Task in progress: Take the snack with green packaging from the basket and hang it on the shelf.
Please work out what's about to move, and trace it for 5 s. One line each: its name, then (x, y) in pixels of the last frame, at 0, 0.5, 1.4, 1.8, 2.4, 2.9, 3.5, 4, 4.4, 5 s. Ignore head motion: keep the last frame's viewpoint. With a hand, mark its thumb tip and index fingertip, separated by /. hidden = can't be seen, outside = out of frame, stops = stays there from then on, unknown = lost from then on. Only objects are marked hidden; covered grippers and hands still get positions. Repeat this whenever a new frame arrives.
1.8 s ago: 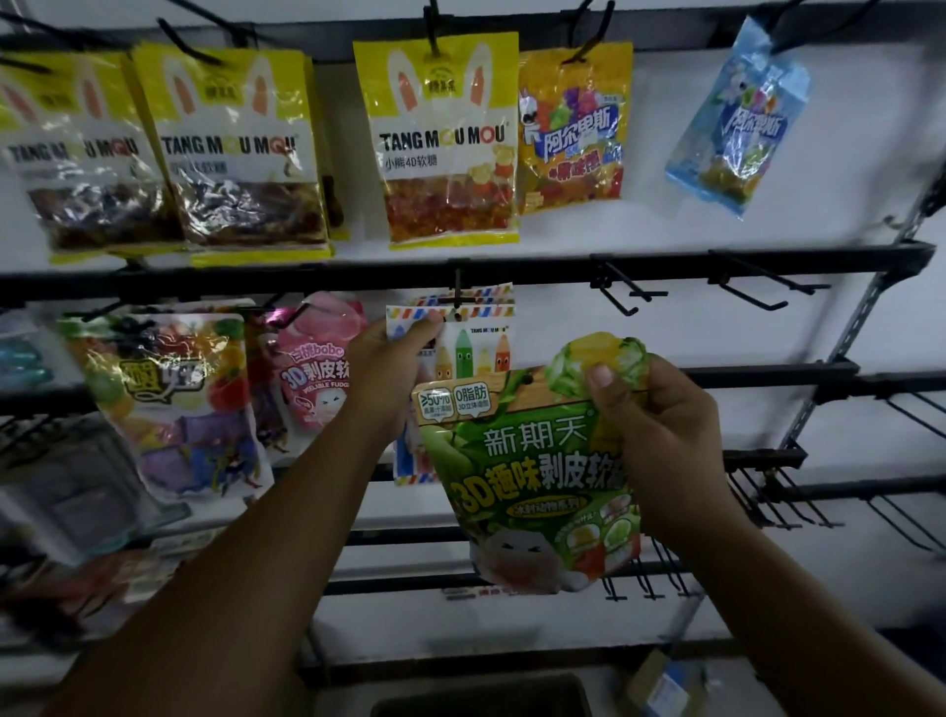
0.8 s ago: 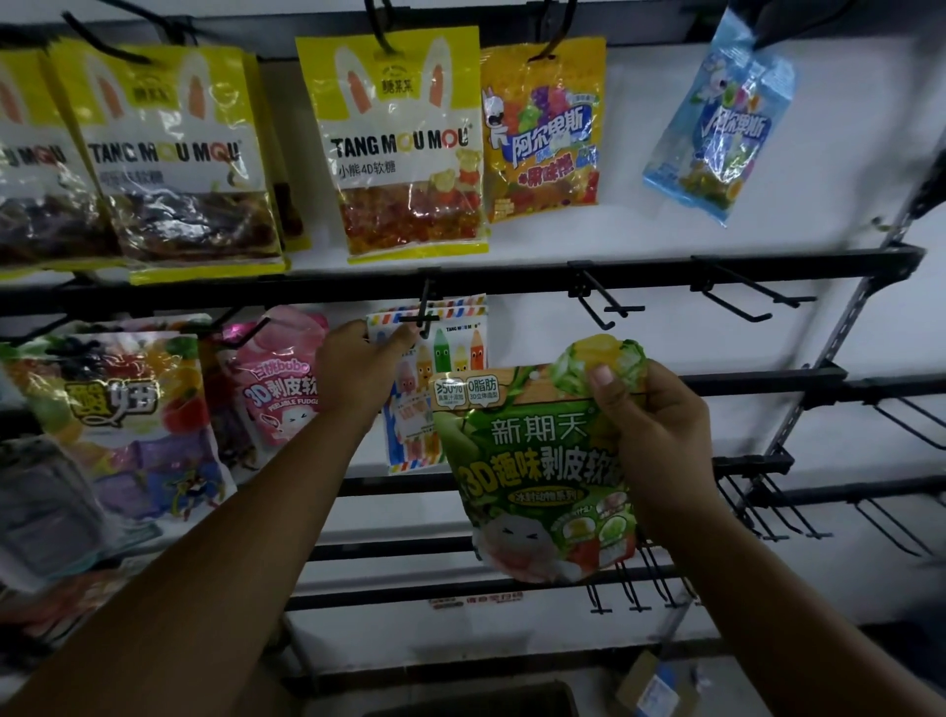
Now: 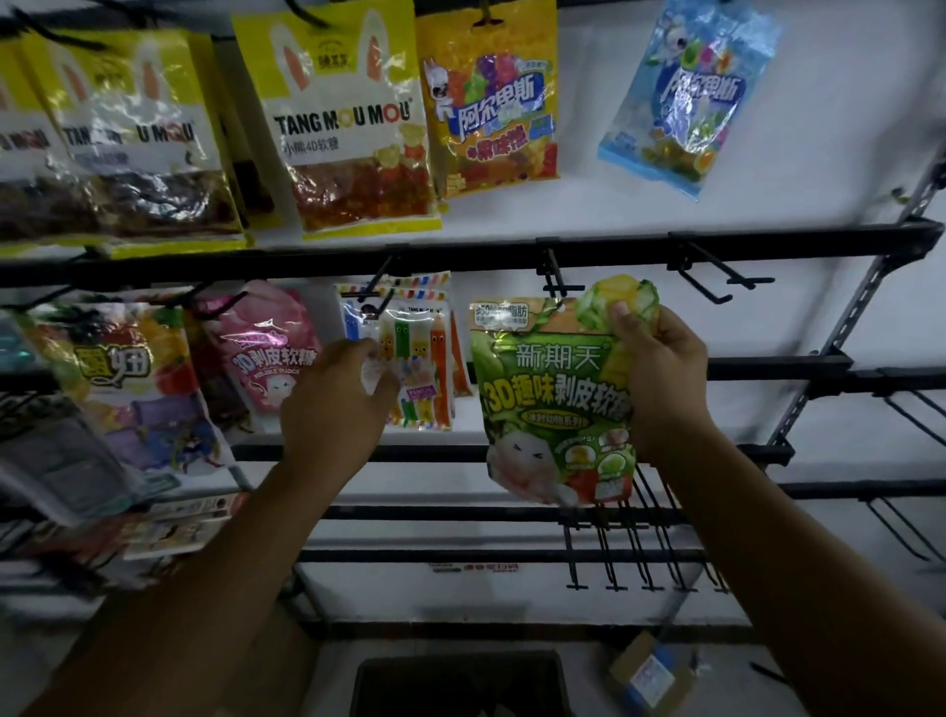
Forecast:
green gummy pouch: (559, 396) (547, 382) (546, 344) (546, 344) (546, 344) hidden hidden hidden hidden hidden
left hand: (395, 368)/(378, 344) (426, 379)/(412, 355) (444, 396)/(436, 371) (451, 426)/(441, 389) (380, 561)/(385, 518) (404, 686)/(404, 646) outside outside outside outside
right hand: (618, 303)/(603, 317) (601, 298)/(591, 310) (580, 320)/(636, 267) (543, 400)/(567, 346) (415, 558)/(442, 506) (421, 705)/(442, 656) outside outside outside outside

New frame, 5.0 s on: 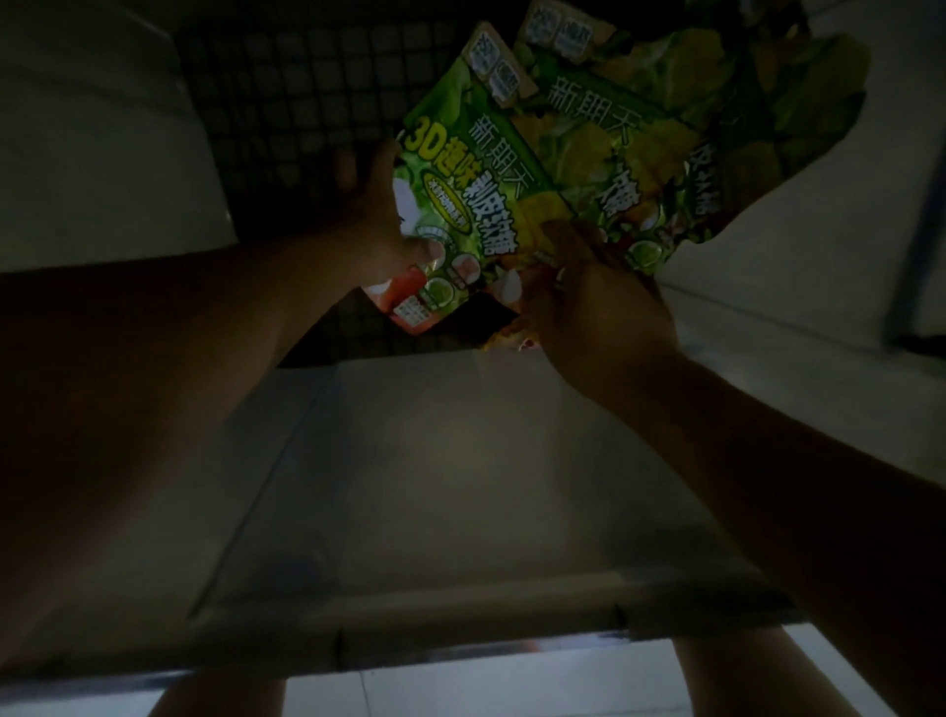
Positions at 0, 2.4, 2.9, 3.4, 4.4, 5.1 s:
green gummy pouch: (461, 185) hidden (357, 260) hidden hidden hidden
green gummy pouch: (613, 148) hidden (546, 178) (573, 138) hidden hidden

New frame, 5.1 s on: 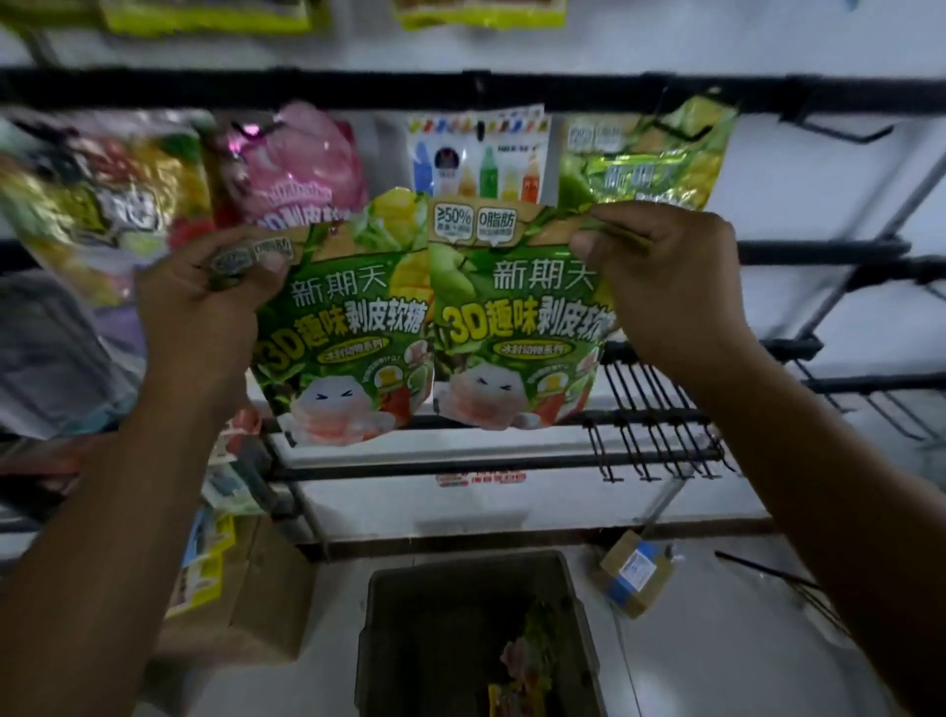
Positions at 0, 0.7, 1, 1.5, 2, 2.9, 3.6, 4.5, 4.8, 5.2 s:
green gummy pouch: (343, 321) (390, 235) (436, 263) (468, 258) (472, 270) (473, 276) (512, 286) (646, 251) stops
green gummy pouch: (520, 318) (621, 241) (652, 286) (666, 235) (666, 251) (644, 224) (657, 212) hidden hidden hidden
left hand: (285, 253)/(281, 236) (317, 126)/(313, 88) (373, 150)/(369, 114) (427, 136)/(452, 60) (433, 153)/(437, 111) (437, 161)/(453, 127) (488, 180)/(503, 151) (648, 146)/(668, 131) (648, 139)/(664, 124) (635, 136)/(647, 120)
right hand: (584, 227)/(569, 212) (699, 90)/(686, 91) (725, 150)/(708, 182) (724, 120)/(710, 154) (719, 118)/(703, 151) (678, 134)/(688, 147) (743, 107)/(748, 97) (790, 184)/(762, 159) (761, 208)/(725, 180) (736, 228)/(709, 205)

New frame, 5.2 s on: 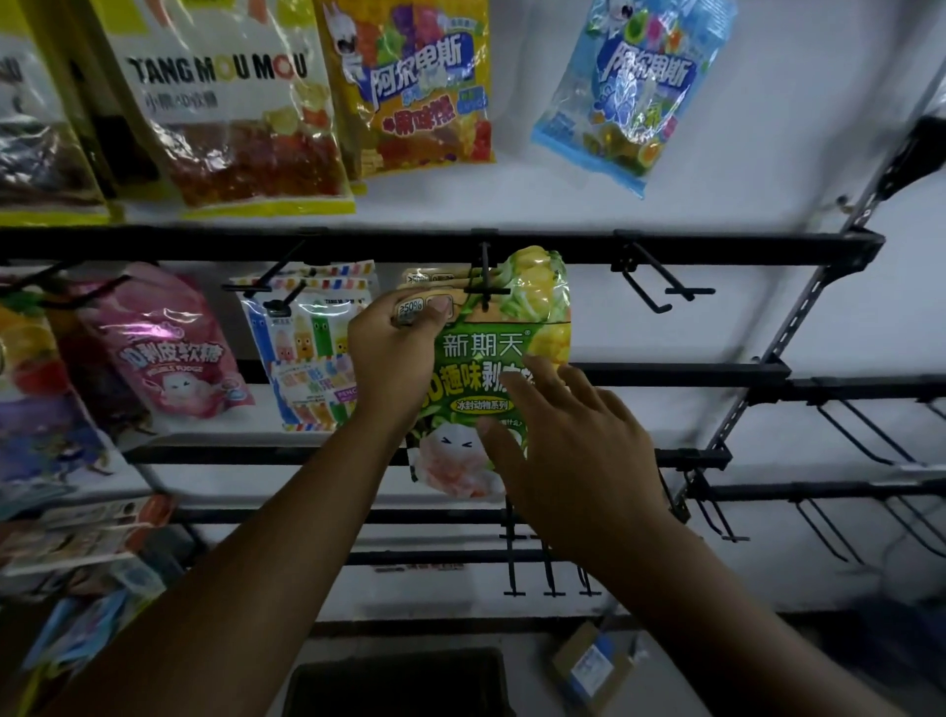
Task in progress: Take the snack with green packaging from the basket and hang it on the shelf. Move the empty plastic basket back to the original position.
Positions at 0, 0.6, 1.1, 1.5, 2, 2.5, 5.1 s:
left hand: (442, 296)/(444, 287) (418, 311)/(397, 277) (361, 442)/(332, 393) (235, 556)/(221, 490) (276, 676)/(277, 625) outside outside
right hand: (485, 417)/(499, 371) (478, 420)/(497, 380) (419, 491)/(438, 441) (271, 566)/(312, 502) (314, 682)/(348, 621) outside outside

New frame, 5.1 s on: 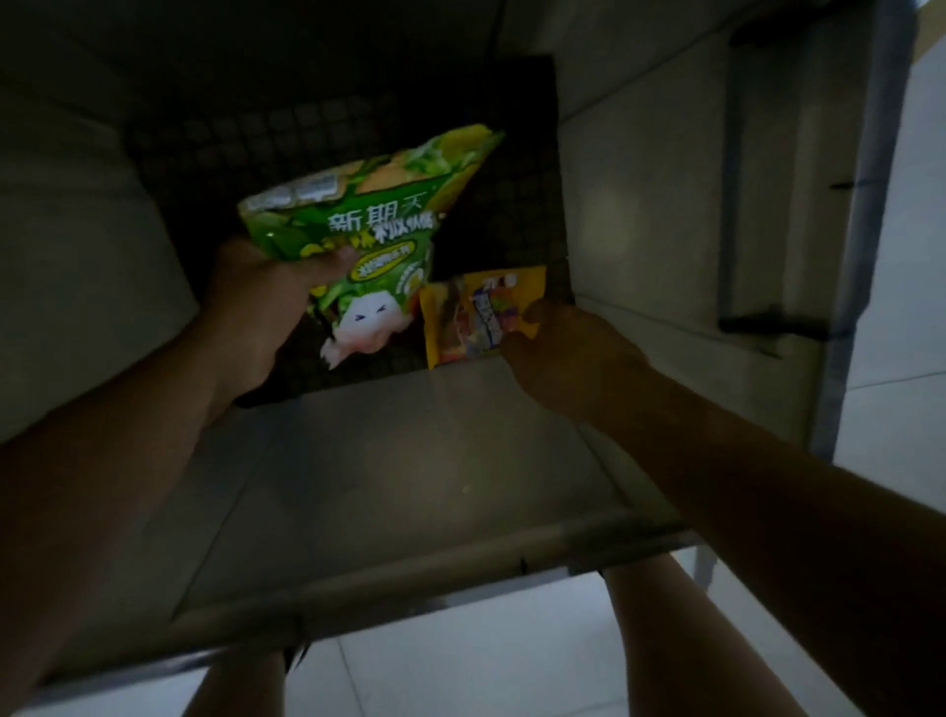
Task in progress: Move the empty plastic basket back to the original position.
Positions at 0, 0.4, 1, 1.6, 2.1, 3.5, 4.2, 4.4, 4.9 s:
green gummy pouch: (367, 237) (289, 260) (229, 273) outside hidden hidden hidden hidden hidden
small orange candy bag: (482, 313) (478, 309) (451, 298) (354, 48) hidden hidden hidden hidden hidden
left hand: (357, 252)/(347, 223) (261, 261)/(262, 261) (208, 276)/(187, 270) unknown
right hand: (506, 335)/(517, 324) (469, 330)/(544, 291) (480, 308)/(491, 298) (473, 42)/(447, 27) unknown

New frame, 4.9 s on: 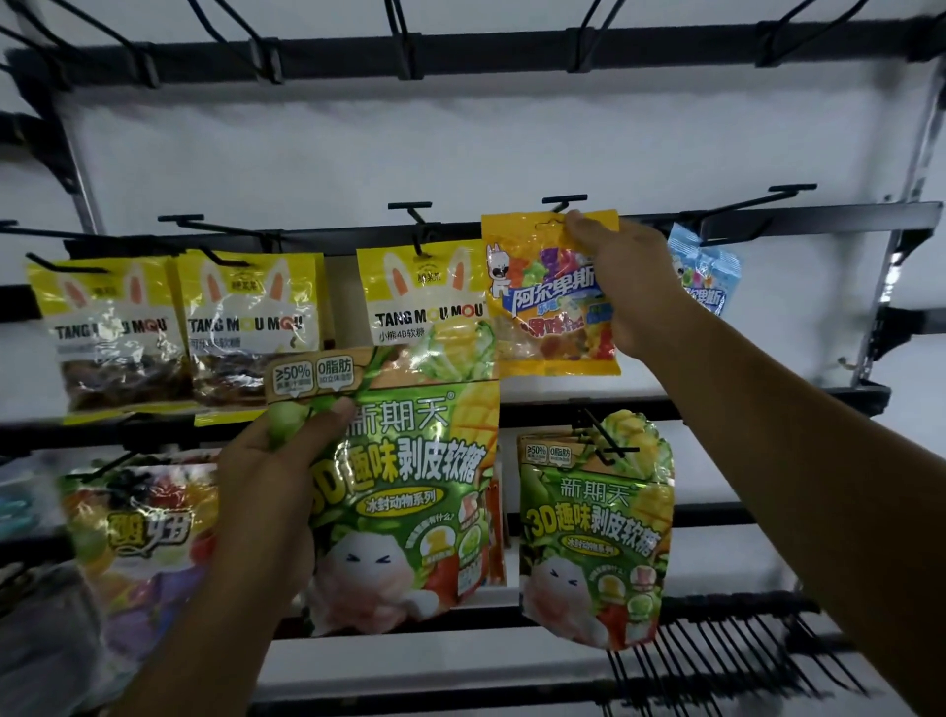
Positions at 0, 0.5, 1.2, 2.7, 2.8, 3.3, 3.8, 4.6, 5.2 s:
green gummy pouch: (396, 476) (405, 460) (392, 467) (504, 593) (523, 590) (606, 551) (606, 544) (614, 548) (603, 547)
left hand: (356, 404)/(352, 407) (359, 383)/(352, 373) (351, 387)/(347, 379) (490, 513)/(488, 523) (515, 517)/(510, 535) (588, 486)/(586, 484) (590, 482)/(590, 482) (595, 477)/(593, 483) (581, 470)/(582, 481)
right hand: (568, 207)/(568, 235) (565, 228)/(558, 243) (561, 239)/(570, 271) (543, 535)/(566, 475) (557, 548)/(575, 487) (602, 567)/(609, 515) (595, 561)/(599, 517) (612, 564)/(610, 517) (620, 563)/(614, 515)

